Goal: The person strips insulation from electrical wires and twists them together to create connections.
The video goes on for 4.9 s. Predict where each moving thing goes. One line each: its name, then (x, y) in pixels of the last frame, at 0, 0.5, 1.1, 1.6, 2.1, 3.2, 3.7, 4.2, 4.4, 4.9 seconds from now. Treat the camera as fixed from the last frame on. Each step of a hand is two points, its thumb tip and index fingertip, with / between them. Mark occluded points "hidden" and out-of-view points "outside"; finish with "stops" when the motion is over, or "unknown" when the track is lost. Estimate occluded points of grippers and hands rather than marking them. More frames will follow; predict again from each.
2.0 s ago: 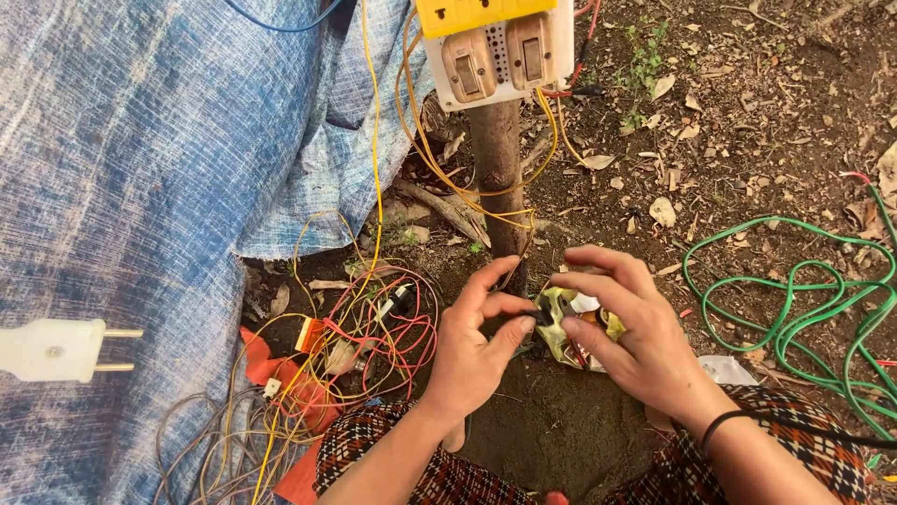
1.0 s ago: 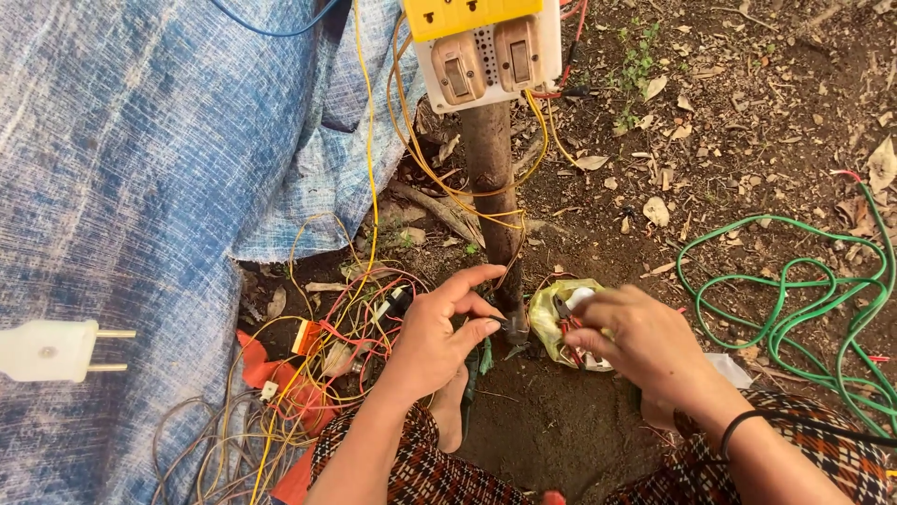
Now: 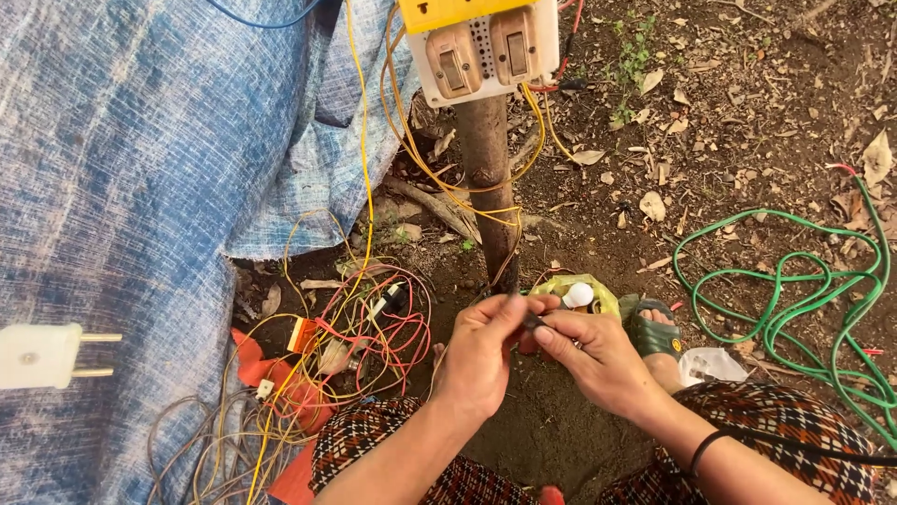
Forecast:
strip of black electrical tape: (531, 321) (552, 320) (535, 318) (519, 313) (482, 272) (522, 305) (534, 312) (526, 302) (527, 300) (519, 294)
left hand: (522, 300)/(538, 309) (540, 322)/(571, 310) (552, 325)/(576, 313) (496, 267)/(521, 288) (478, 254)/(501, 266) (516, 274)/(548, 288) (532, 294)/(525, 293) (531, 281)/(503, 266) (533, 281)/(499, 263) (532, 282)/(493, 262)
right hand: (538, 335)/(528, 350) (552, 343)/(542, 344) (555, 346)/(547, 344) (539, 345)/(541, 366) (524, 365)/(521, 311) (541, 323)/(542, 325) (548, 323)/(546, 328) (551, 314)/(549, 304) (530, 313)/(537, 309) (521, 302)/(527, 299)

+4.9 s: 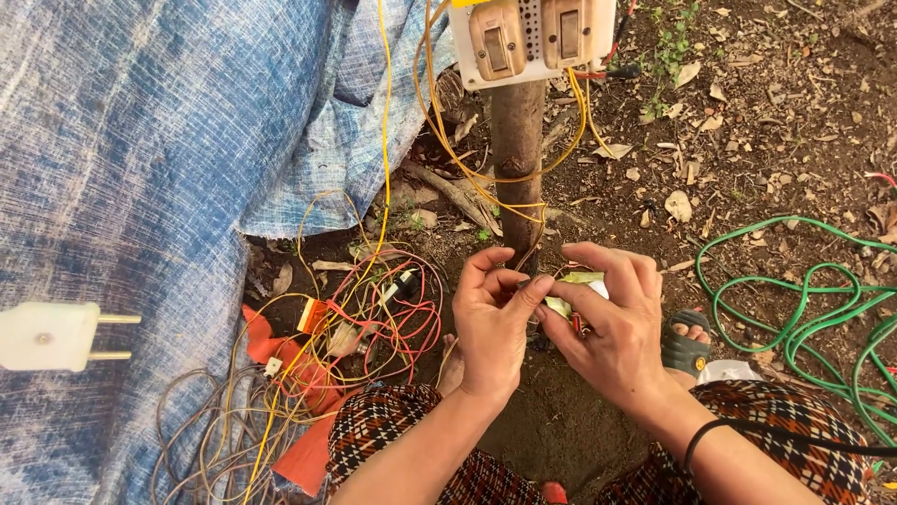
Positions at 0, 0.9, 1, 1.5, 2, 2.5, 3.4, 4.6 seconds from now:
strip of black electrical tape: (540, 289) (550, 277) (552, 278) (545, 280) (555, 301) (561, 295) (579, 305) (572, 303)
left hand: (554, 278)/(513, 255) (564, 290)/(519, 245) (565, 294)/(520, 245) (529, 276)/(500, 233) (542, 287)/(515, 245) (547, 268)/(537, 234) (566, 312)/(566, 309) (569, 306)/(577, 295)
right hand: (542, 298)/(549, 295) (553, 285)/(566, 297) (554, 286)/(567, 295) (585, 295)/(584, 295) (570, 314)/(569, 313) (586, 312)/(586, 316) (593, 319)/(585, 323) (625, 280)/(604, 249)

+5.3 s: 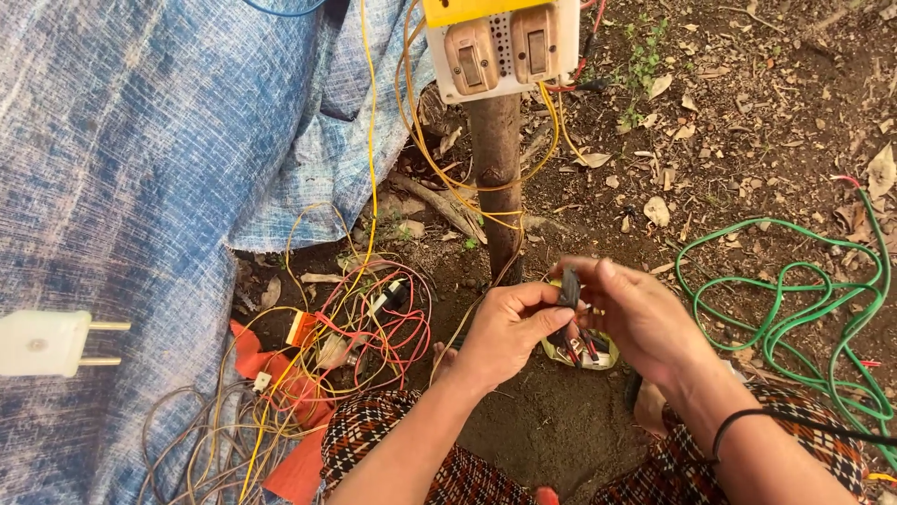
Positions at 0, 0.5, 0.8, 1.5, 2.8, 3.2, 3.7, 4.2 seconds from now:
strip of black electrical tape: (569, 289) (575, 293) (597, 296) (584, 274) (586, 287) (568, 287) (532, 293) (522, 281)
spliced yellow wires: (512, 220) (512, 220) (512, 220) (512, 220) (496, 196) (540, 234) (545, 248) (541, 246)
left hand: (572, 315)/(579, 312) (583, 318)/(587, 321) (580, 335)/(582, 336) (554, 315)/(564, 304) (507, 225)/(510, 231) (537, 225)/(545, 227) (535, 272)/(554, 226) (517, 263)/(536, 234)
right hand: (600, 259)/(561, 265) (579, 291)/(577, 308) (615, 272)/(619, 280) (656, 246)/(656, 207) (595, 288)/(588, 285) (571, 289)/(567, 291) (537, 285)/(530, 291) (527, 274)/(513, 272)

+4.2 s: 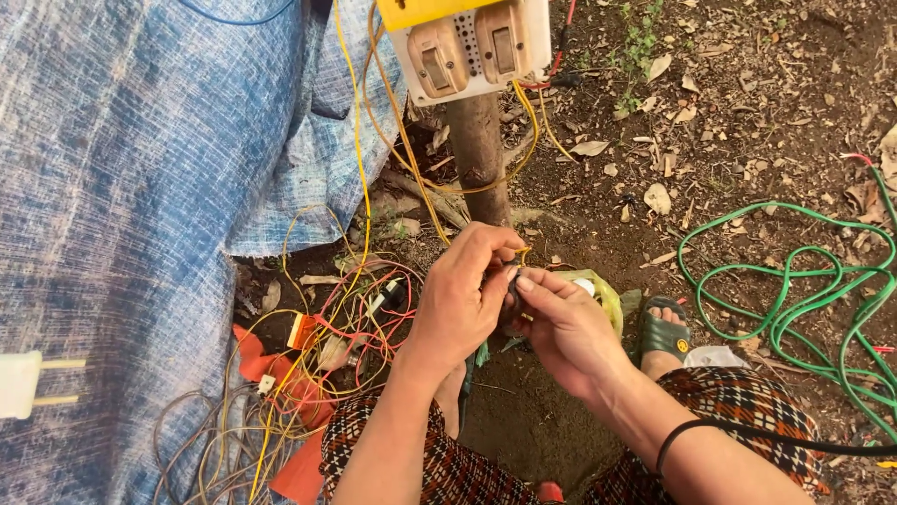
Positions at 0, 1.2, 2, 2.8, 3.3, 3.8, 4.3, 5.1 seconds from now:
strip of black electrical tape: (513, 285) (501, 270) (498, 272) (493, 283) (496, 284) (496, 288) (497, 288) (500, 296)
spliced yellow wires: (523, 252) (513, 258) (505, 248) (500, 259) (502, 260) (501, 265) stops
left hand: (506, 267)/(523, 238) (494, 275)/(510, 248) (485, 274)/(491, 233) (477, 275)/(472, 206) (477, 283)/(477, 211) (480, 287)/(490, 229) (476, 287)/(487, 231) (481, 283)/(509, 262)
right hand: (519, 277)/(505, 275) (492, 292)/(483, 288) (516, 273)/(505, 268) (516, 283)/(506, 272) (514, 271)/(506, 262) (510, 275)/(501, 276) (512, 273)/(504, 278) (505, 287)/(500, 278)

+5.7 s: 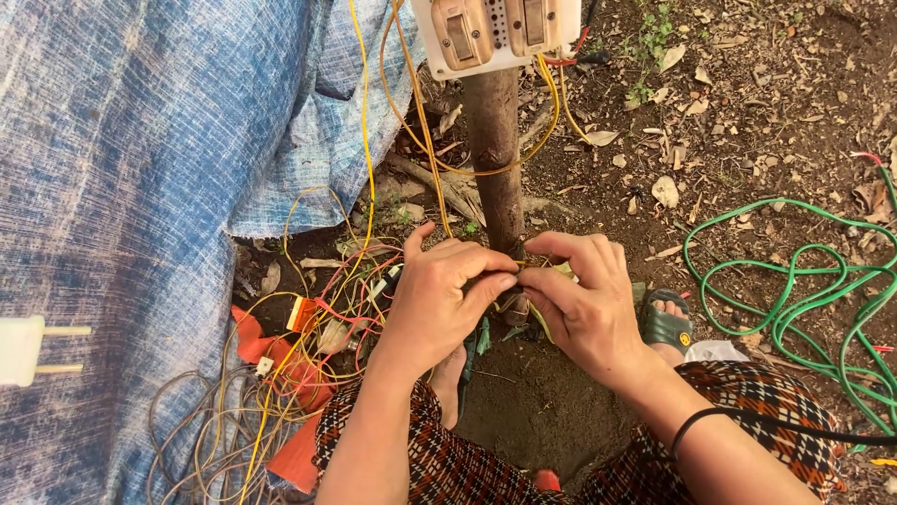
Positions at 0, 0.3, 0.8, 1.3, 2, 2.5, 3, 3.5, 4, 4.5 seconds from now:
strip of black electrical tape: (513, 289) (519, 285) (524, 281) (520, 283) (524, 279) (521, 276) (523, 285) (570, 278) (569, 270) (538, 268)
left hand: (509, 276)/(515, 271) (514, 281)/(518, 279) (516, 273)/(513, 273) (513, 275)/(514, 278) (511, 268)/(518, 270) (504, 257)/(514, 261) (507, 265)/(516, 268) (518, 271)/(529, 275) (539, 281)/(541, 276) (529, 264)/(529, 266)
right hand: (519, 281)/(522, 280) (522, 281)/(526, 284) (534, 285)/(531, 270) (531, 291)/(527, 294) (540, 289)/(529, 291) (544, 280)/(540, 269) (530, 293)/(528, 299) (559, 261)/(555, 261) (554, 269)/(549, 269) (546, 283)/(552, 233)

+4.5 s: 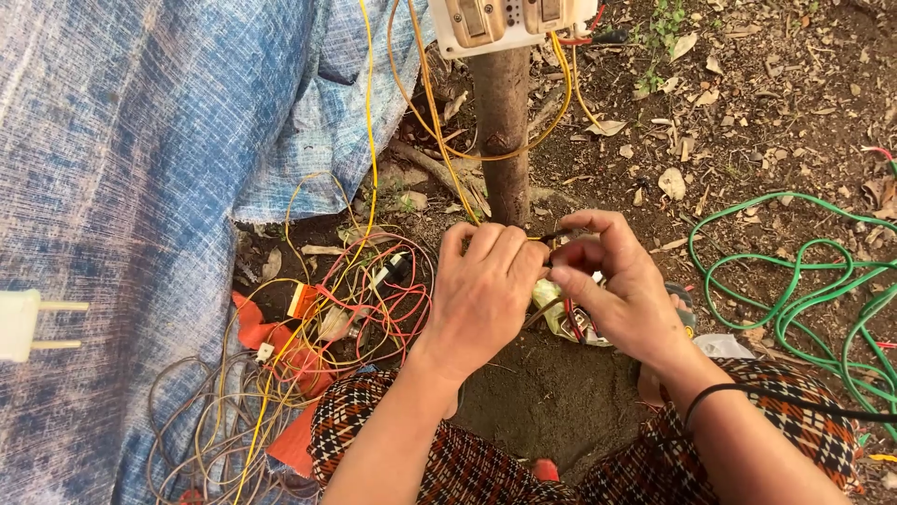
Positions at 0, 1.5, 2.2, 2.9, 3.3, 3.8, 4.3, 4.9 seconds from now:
strip of black electrical tape: (551, 257) (556, 272) (581, 256) (548, 243) (545, 272) (542, 284) (550, 279) (577, 243)
left hand: (544, 252)/(543, 255) (523, 274)/(537, 283) (546, 262)/(563, 260) (521, 257)/(533, 259) (530, 270)/(531, 273) (529, 273)/(532, 273) (526, 269)/(534, 279) (563, 275)/(575, 266)
right hand: (558, 273)/(565, 222) (559, 264)/(565, 267) (574, 247)/(579, 259) (550, 288)/(562, 277) (565, 267)/(552, 258) (552, 279)/(543, 281) (565, 265)/(563, 265) (583, 253)/(598, 213)

